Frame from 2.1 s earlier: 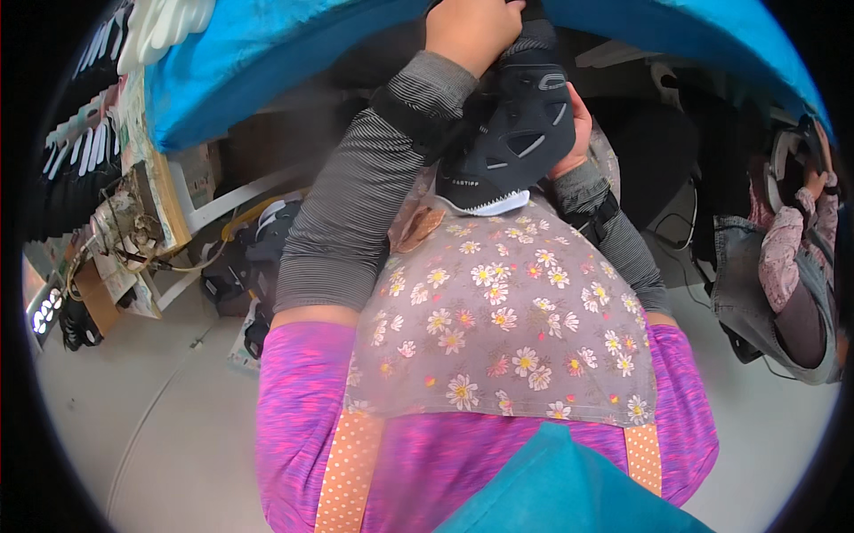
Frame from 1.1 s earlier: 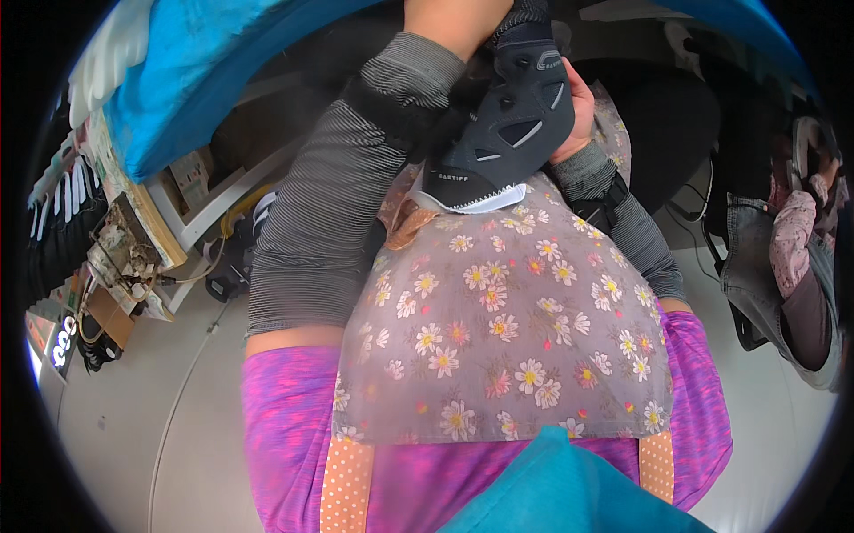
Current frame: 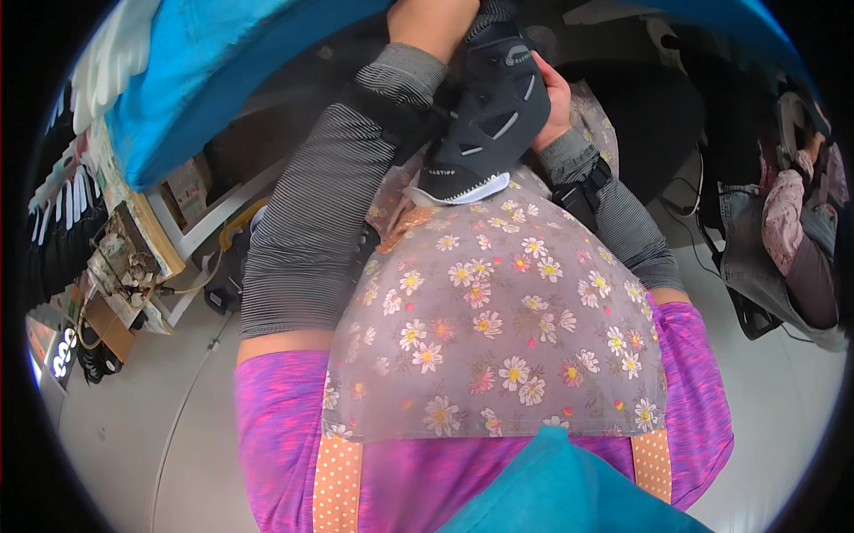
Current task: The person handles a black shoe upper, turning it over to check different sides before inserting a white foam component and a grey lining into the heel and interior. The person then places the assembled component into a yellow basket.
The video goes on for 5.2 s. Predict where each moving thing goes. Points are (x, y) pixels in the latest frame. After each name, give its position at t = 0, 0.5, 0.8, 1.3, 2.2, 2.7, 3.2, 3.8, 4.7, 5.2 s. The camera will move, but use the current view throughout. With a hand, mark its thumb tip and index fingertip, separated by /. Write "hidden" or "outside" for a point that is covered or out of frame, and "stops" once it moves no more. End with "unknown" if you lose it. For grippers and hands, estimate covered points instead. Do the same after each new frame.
black shoe upper: (491, 107) (488, 96) (492, 94) (486, 101) (487, 87) (487, 74) (389, 135) (509, 159) (591, 141) (596, 175)
left hand: outside outside outside outside outside outside (248, 260)/(226, 197) (352, 182)/(247, 149) (285, 47)/(210, 30) (425, 44)/outside
right hand: (541, 54)/(511, 51) (542, 48)/(513, 44) (543, 48)/(515, 43) (542, 51)/(514, 46) (534, 41)/(505, 40) (542, 45)/(507, 44) (534, 213)/(483, 120) (712, 143)/(560, 54) (805, 202)/outside unknown

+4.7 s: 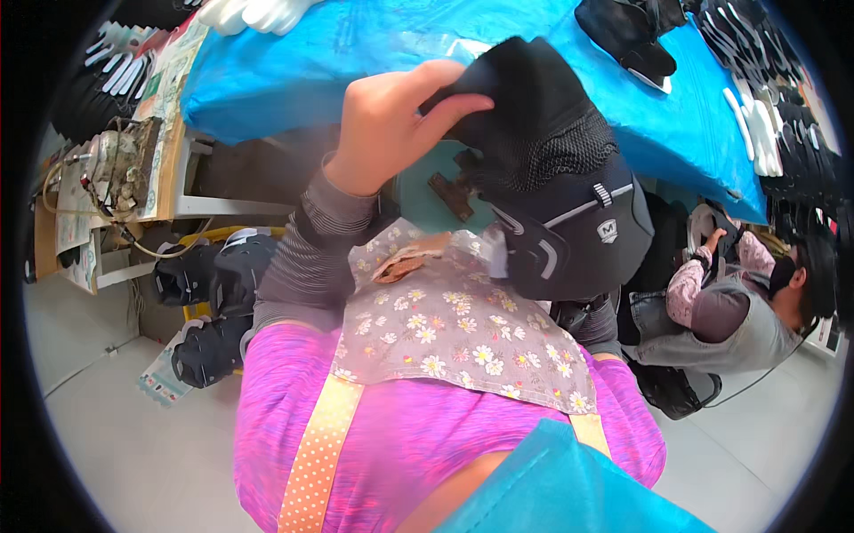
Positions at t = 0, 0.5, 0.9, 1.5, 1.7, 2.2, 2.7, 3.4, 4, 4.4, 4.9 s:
black shoe upper: (560, 187) (558, 213) (549, 223) (552, 231) (552, 223) (550, 214) (557, 214) (557, 207) (565, 214) (561, 213) (568, 232)
left hand: (467, 101)/(464, 71) (504, 136)/(481, 100) (532, 145)/(511, 138) (532, 167)/(512, 163) (533, 155)/(513, 148) (561, 129)/(537, 120) (565, 129)/(547, 116) (539, 135)/(521, 98) (529, 238)/(520, 211) (529, 264)/(524, 209) (496, 277)/(533, 236)
right hand: (669, 218)/(611, 136) (737, 274)/(720, 192) (746, 270)/(735, 196) (741, 253)/(736, 195) (728, 240)/(724, 187) (519, 249)/(530, 207) (524, 249)/(534, 220) (517, 228)/(524, 212) (515, 222)/(526, 203) (526, 237)/(539, 218) (558, 226)/(574, 205)

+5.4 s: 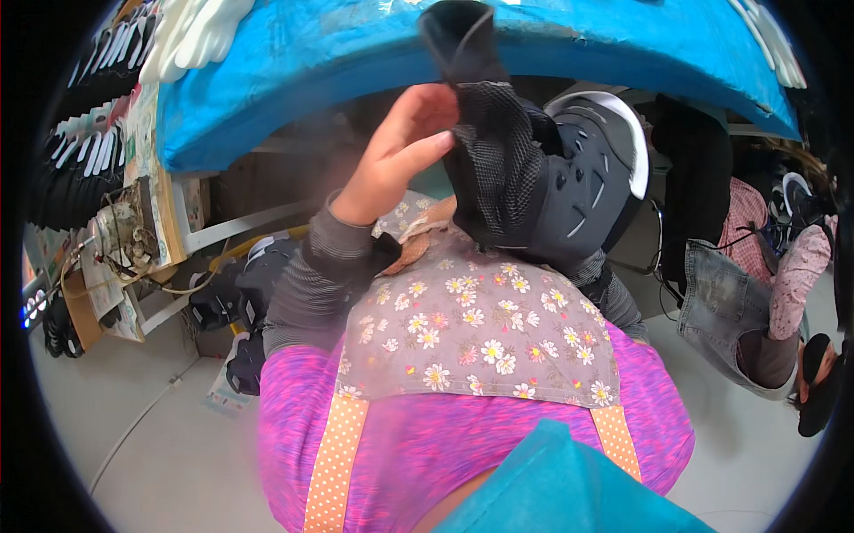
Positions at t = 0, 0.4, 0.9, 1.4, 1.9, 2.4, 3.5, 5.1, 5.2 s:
black shoe upper: (547, 173) (542, 178) (531, 185) (532, 189) (536, 190) (542, 193) (551, 193) (553, 204) (555, 204)
left hand: (447, 140)/(459, 92) (463, 159)/(475, 127) (462, 103)/(460, 106) (480, 91)/(466, 92) (488, 117)/(473, 115) (476, 133)/(465, 129) (525, 227)/(508, 178) (526, 268)/(540, 228) (528, 264)/(550, 218)
right hand: (518, 189)/(525, 160) (512, 192)/(519, 161) (515, 199)/(522, 167) (518, 203)/(526, 168) (521, 205)/(530, 168) (525, 206)/(535, 168) (515, 205)/(527, 161) (526, 211)/(527, 168) (526, 210)/(528, 168)

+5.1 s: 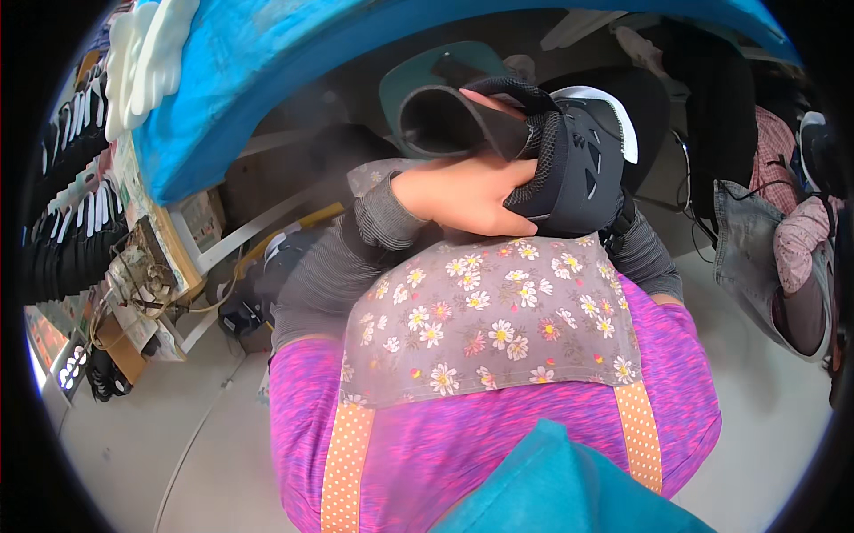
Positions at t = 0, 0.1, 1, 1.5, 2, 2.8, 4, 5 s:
black shoe upper: (554, 153) (557, 153) (486, 57) (463, 36) (526, 68) (538, 58) (603, 125) (598, 125)
left hand: (530, 234)/(543, 184) (532, 229)/(552, 172) (324, 77)/(381, 31) (371, 82)/(368, 53) (355, 89)/(424, 44) (439, 115)/(480, 61) (565, 108)/(551, 58) (555, 107)/(564, 81)
right hand: (527, 164)/(520, 116) (528, 162)/(521, 115) (541, 144)/(551, 47) (548, 82)/(541, 56) (604, 56)/(616, 36) (553, 129)/(566, 119) (573, 156)/(573, 151) (589, 144)/(584, 143)

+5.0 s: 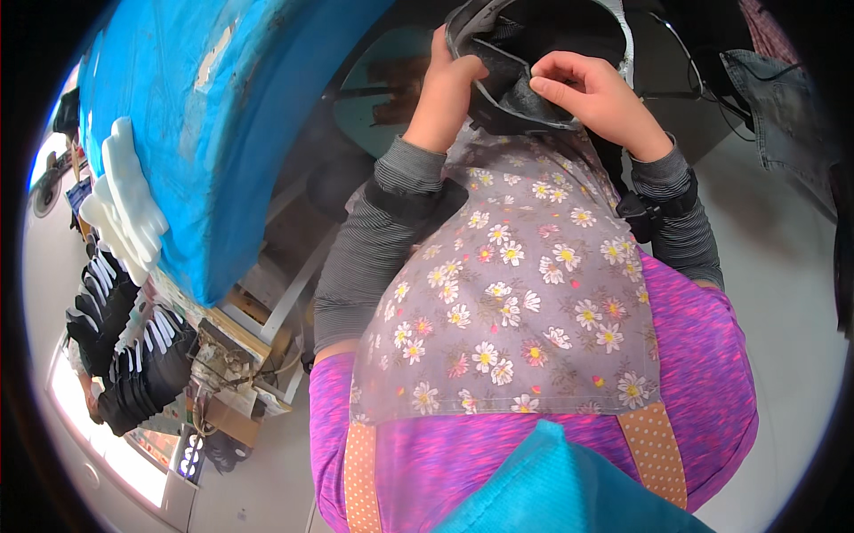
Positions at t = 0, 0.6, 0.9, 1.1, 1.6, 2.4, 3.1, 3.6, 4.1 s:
left hand: (479, 64)/(477, 27) (489, 65)/(475, 28) (484, 60)/(478, 31) (483, 55)/(479, 35) (510, 61)/(496, 16) (491, 48)/(488, 25) (484, 30)/(487, 13) (481, 27)/(484, 17) (479, 64)/(458, 23)
right hand: (532, 87)/(531, 86) (521, 89)/(525, 75) (521, 105)/(518, 94) (516, 103)/(515, 87) (531, 65)/(526, 67) (520, 100)/(518, 86) (523, 103)/(516, 87) (520, 99)/(509, 90) (494, 63)/(499, 61)

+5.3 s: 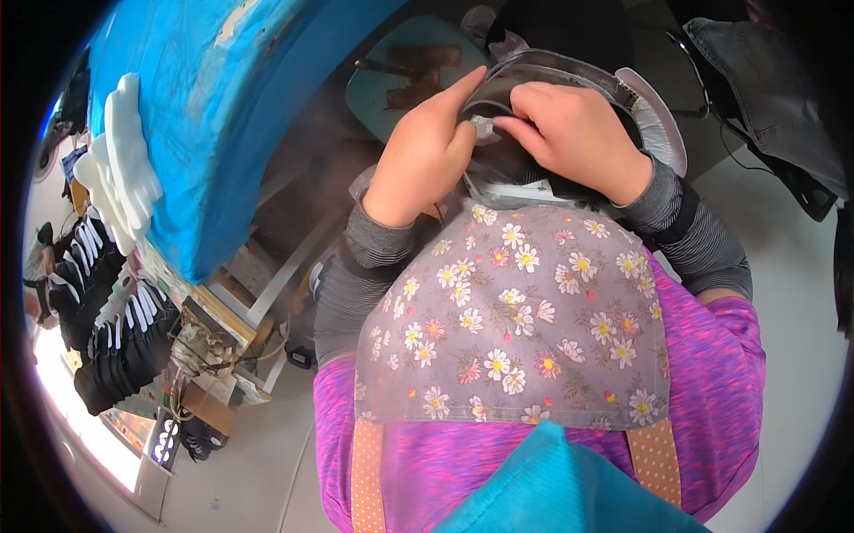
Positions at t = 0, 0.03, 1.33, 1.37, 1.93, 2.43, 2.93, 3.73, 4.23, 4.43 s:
black shoe upper: (554, 133) (553, 133) (534, 141) (534, 141) (534, 135) (531, 132) (527, 136) (521, 134) (516, 134) (513, 128)
left hand: (464, 121)/(478, 71) (466, 121)/(478, 72) (469, 126)/(470, 91) (472, 123)/(469, 92) (466, 97)/(480, 65) (466, 100)/(463, 77) (459, 108)/(474, 79) (460, 91)/(488, 67) (479, 85)/(487, 60) (477, 88)/(480, 62)
right hand: (509, 127)/(526, 118) (508, 119)/(527, 111) (498, 99)/(514, 91) (498, 99)/(513, 91) (503, 95)/(521, 94) (500, 111)/(523, 92) (504, 105)/(522, 98) (507, 111)/(521, 100) (501, 98)/(517, 77) (515, 101)/(520, 84)

